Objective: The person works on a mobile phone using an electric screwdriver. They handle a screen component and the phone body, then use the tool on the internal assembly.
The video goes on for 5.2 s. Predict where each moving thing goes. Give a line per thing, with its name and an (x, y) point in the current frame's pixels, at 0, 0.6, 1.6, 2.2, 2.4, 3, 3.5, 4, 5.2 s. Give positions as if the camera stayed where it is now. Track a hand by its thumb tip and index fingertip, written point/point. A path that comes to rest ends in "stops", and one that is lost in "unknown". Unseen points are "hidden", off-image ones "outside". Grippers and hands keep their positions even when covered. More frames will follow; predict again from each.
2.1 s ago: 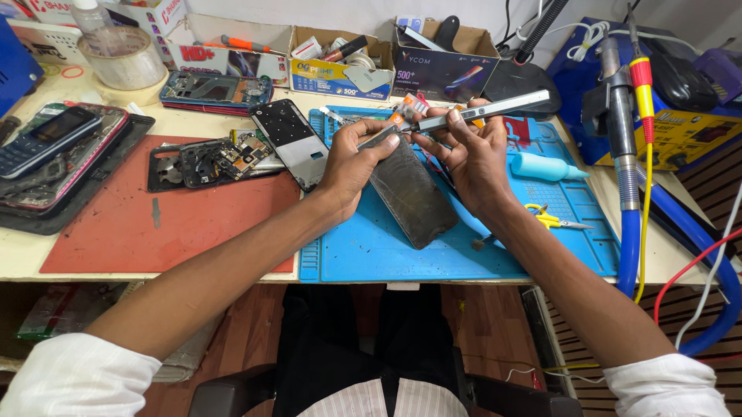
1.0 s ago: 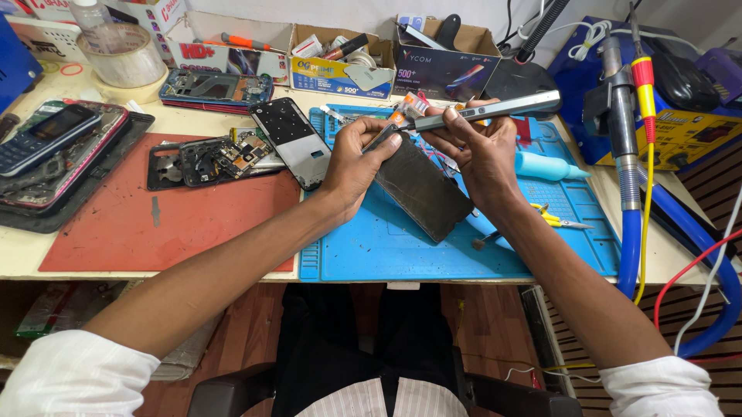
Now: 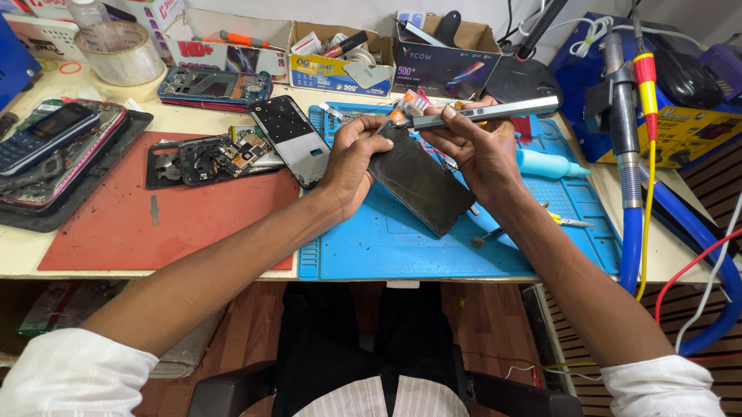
dark phone screen panel: (420, 181) (419, 180) (420, 181) (412, 181) (404, 181) (383, 173) stops
left hand: (387, 142)/(391, 123) (387, 141)/(391, 123) (387, 141)/(391, 123) (389, 139)/(399, 121) (388, 139)/(393, 115) (385, 123)/(387, 119) (378, 125)/(381, 116) (382, 122)/(376, 118) (382, 123)/(375, 119)

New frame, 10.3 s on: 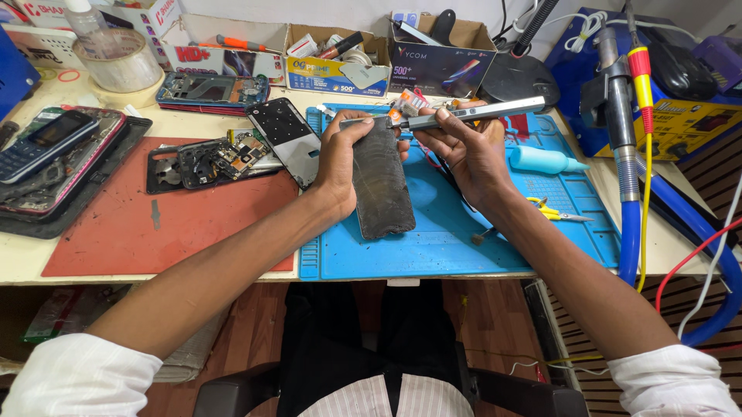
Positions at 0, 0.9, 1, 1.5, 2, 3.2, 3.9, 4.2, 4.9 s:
silver electric screwdriver: (474, 114) (471, 114) (472, 114) (471, 116) (471, 116) (471, 116) (476, 114) (460, 160) hidden
right hand: (442, 112)/(437, 112) (440, 113)/(438, 113) (440, 114)/(438, 113) (441, 115)/(437, 114) (440, 115)/(437, 115) (439, 116)/(437, 115) (458, 128)/(459, 124) (449, 173)/(466, 175) (423, 123)/(414, 124)

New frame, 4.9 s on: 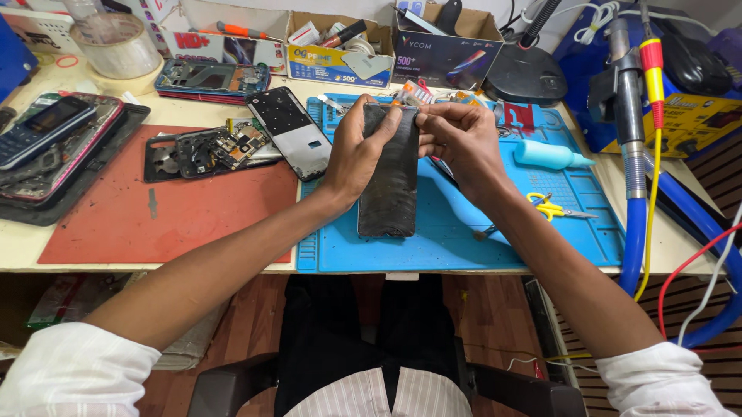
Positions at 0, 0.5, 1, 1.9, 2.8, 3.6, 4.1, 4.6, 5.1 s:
dark phone screen panel: (388, 171) (392, 175) (387, 179) (386, 182) (384, 181) (384, 182) (383, 175) (376, 191) (366, 193)
left hand: (398, 111)/(390, 119) (403, 118)/(401, 120) (399, 119)/(401, 123) (402, 124)/(406, 127) (402, 122)/(406, 125) (402, 124)/(406, 126) (398, 115)/(394, 122) (412, 142)/(411, 136) (408, 155)/(399, 140)
right hand: (425, 114)/(416, 115) (428, 108)/(420, 121) (423, 120)/(419, 124) (422, 123)/(419, 129) (418, 122)/(414, 131) (419, 120)/(418, 133) (426, 125)/(414, 126) (427, 163)/(426, 159) (422, 170)/(412, 170)

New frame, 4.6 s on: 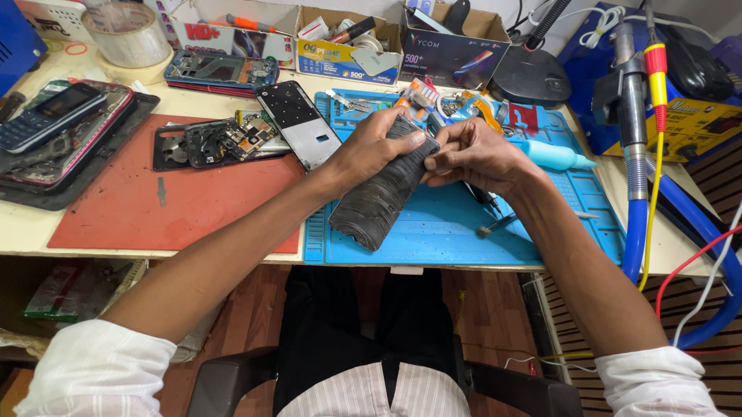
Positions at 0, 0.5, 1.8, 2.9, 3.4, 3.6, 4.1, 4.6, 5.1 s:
dark phone screen panel: (384, 185) (375, 188) (447, 85) (452, 91) (458, 89) (458, 90) (457, 91) (461, 85) (456, 88)
left hand: (423, 137)/(420, 132) (418, 150)/(408, 135) (407, 121)/(413, 108) (407, 116)/(415, 115) (413, 114)/(415, 124) (415, 111)/(415, 125) (407, 116)/(408, 124) (409, 119)/(413, 123) (405, 107)/(408, 128)
right hand: (436, 159)/(434, 155) (431, 166)/(420, 166) (423, 121)/(419, 111) (420, 122)/(418, 108) stops

